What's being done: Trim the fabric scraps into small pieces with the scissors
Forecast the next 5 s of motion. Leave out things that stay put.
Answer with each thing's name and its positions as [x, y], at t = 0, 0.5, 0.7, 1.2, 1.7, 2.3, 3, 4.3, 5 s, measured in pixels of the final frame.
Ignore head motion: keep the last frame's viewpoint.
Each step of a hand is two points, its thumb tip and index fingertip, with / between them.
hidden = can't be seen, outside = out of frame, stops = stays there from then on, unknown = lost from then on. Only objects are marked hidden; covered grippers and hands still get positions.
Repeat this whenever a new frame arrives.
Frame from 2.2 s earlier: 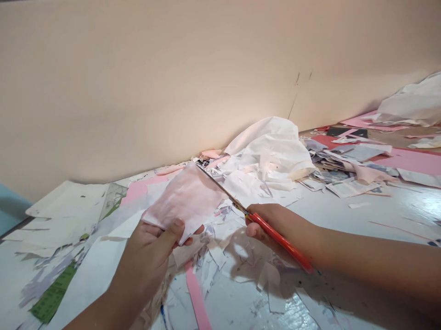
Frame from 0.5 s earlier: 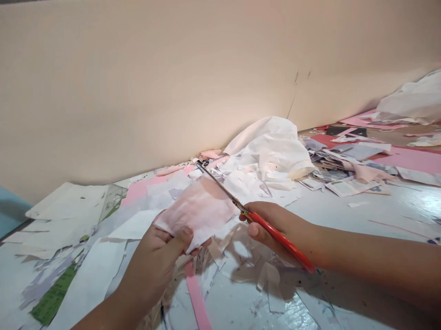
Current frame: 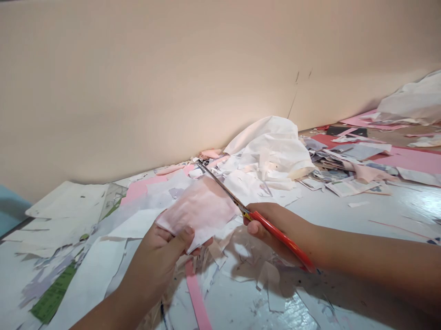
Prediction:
red and yellow handled scissors: [249, 214] [250, 216] [251, 204] [247, 213] [245, 216] [256, 199] [245, 221] [245, 225] [244, 225]
pink and lilac floral fabric piece: [198, 212] [201, 212] [205, 215] [221, 261] [212, 228] [184, 208] [161, 194] stops
left hand: [197, 223]/[191, 238] [203, 223]/[205, 232] [203, 228]/[205, 219] [203, 229]/[209, 225] [213, 239]/[217, 251] [196, 220]/[191, 221] [175, 211]/[179, 210] [183, 213]/[181, 216] [181, 213]/[182, 216]
right hand: [241, 222]/[258, 233] [238, 224]/[263, 234] [243, 209]/[261, 228] [246, 250]/[247, 236] [235, 229]/[246, 237] [250, 214]/[237, 213] [240, 251]/[252, 243] [236, 243]/[258, 248] [243, 240]/[254, 250]

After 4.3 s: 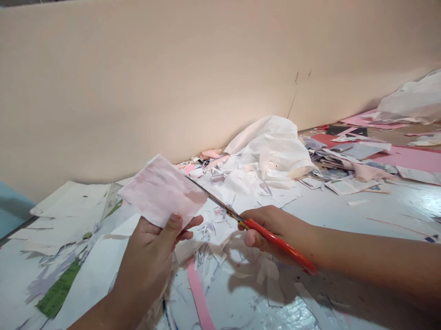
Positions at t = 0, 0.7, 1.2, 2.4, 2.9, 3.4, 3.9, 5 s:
red and yellow handled scissors: [245, 222] [244, 222] [244, 223] [244, 224] [244, 224] [245, 225] [243, 223] [257, 200]
pink and lilac floral fabric piece: [163, 192] [163, 192] [163, 192] [173, 199] [173, 199] [173, 199] [179, 202] [226, 234]
left hand: [184, 210]/[182, 213] [183, 210]/[184, 214] [183, 209]/[181, 215] [193, 215]/[194, 219] [196, 218]/[197, 219] [198, 219]/[195, 215] [201, 222]/[193, 219] [206, 223]/[210, 215]
right hand: [236, 238]/[257, 244] [243, 236]/[254, 246] [243, 240]/[256, 248] [237, 245]/[242, 239] [241, 239]/[256, 244] [242, 241]/[257, 248] [244, 254]/[248, 248] [239, 236]/[240, 217]

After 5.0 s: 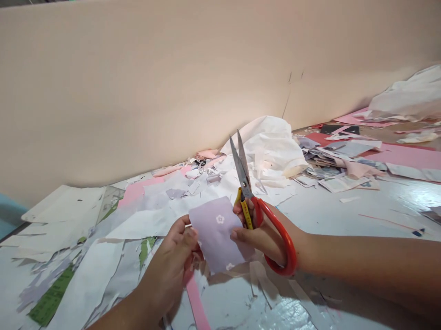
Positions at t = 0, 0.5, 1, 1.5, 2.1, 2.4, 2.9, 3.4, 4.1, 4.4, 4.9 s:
red and yellow handled scissors: [251, 200] [248, 204] [241, 213] [240, 219] [241, 219] [240, 218] [240, 209] [244, 205] stops
pink and lilac floral fabric piece: [220, 235] [219, 247] [228, 262] [229, 268] [228, 269] [227, 276] [231, 280] [232, 282] [233, 280] [232, 282] [239, 279]
small white glue bottle with yellow label: [259, 165] [259, 165] [259, 165] [259, 165] [259, 165] [259, 165] [259, 165] [259, 165] [259, 165] [261, 165] [261, 130]
left hand: [201, 224]/[205, 216] [211, 231]/[198, 211] [223, 249]/[226, 252] [228, 253]/[222, 260] [227, 254]/[222, 264] [224, 255]/[213, 269] [230, 256]/[220, 268] [232, 257]/[220, 271] [234, 257]/[220, 269] [233, 258]/[219, 269] [235, 258]/[225, 269]
right hand: [233, 236]/[235, 217] [230, 236]/[230, 220] [224, 250]/[227, 233] [221, 248]/[227, 242] [222, 251]/[223, 238] [225, 253]/[234, 262] [228, 217]/[241, 236] [246, 212]/[252, 207] [254, 156]/[267, 156] [256, 157]/[263, 153] [254, 134]/[255, 121]

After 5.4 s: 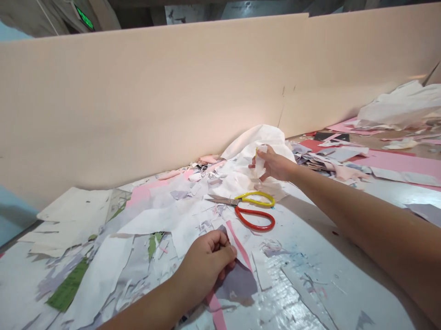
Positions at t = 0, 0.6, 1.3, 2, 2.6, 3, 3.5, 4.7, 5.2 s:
small white glue bottle with yellow label: [260, 161] [255, 151] [223, 191] [218, 198] [218, 197] [221, 195] [233, 187] [229, 175] [247, 178]
right hand: [255, 149]/[258, 152] [250, 156]/[249, 147] [218, 190]/[217, 183] [215, 205]/[209, 191] [214, 201]/[210, 188] [218, 189]/[213, 183] [230, 166]/[225, 177] [236, 153]/[235, 162] [240, 168]/[246, 172]

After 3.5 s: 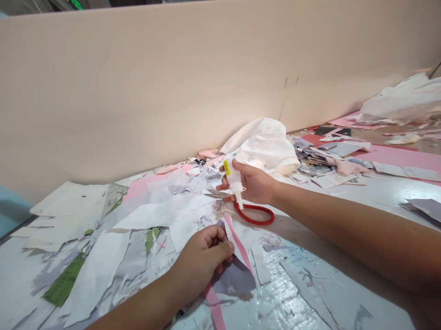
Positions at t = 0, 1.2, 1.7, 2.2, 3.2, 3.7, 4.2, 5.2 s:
small white glue bottle with yellow label: [234, 179] [236, 160] [250, 170] [273, 145] [225, 200] [225, 198] [226, 196] [235, 157]
right hand: [230, 160]/[225, 170] [236, 145]/[235, 155] [241, 162]/[246, 166] [267, 146]/[268, 142] [221, 200]/[224, 197] [221, 200]/[223, 193] [221, 196]/[226, 190] [230, 163]/[238, 151]

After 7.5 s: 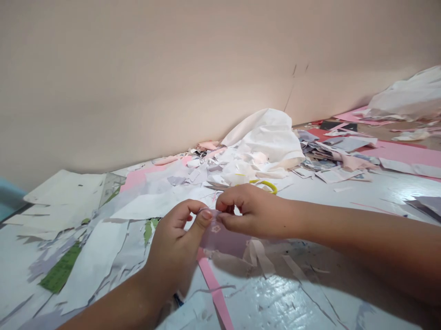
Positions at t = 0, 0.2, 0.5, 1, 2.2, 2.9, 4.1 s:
pink and lilac floral fabric piece: [222, 236] [222, 235] [216, 224] [211, 209] [213, 197] [209, 218] [206, 217]
left hand: [209, 209]/[208, 216] [211, 210]/[208, 218] [204, 204]/[200, 209] [195, 196]/[193, 200] [181, 190]/[180, 181] [212, 213]/[206, 212] [213, 217]/[202, 217]
right hand: [221, 220]/[223, 225] [222, 221]/[225, 224] [228, 217]/[238, 220] [222, 201]/[227, 205] [222, 194]/[230, 192] [211, 223]/[210, 206] [212, 220]/[210, 211]

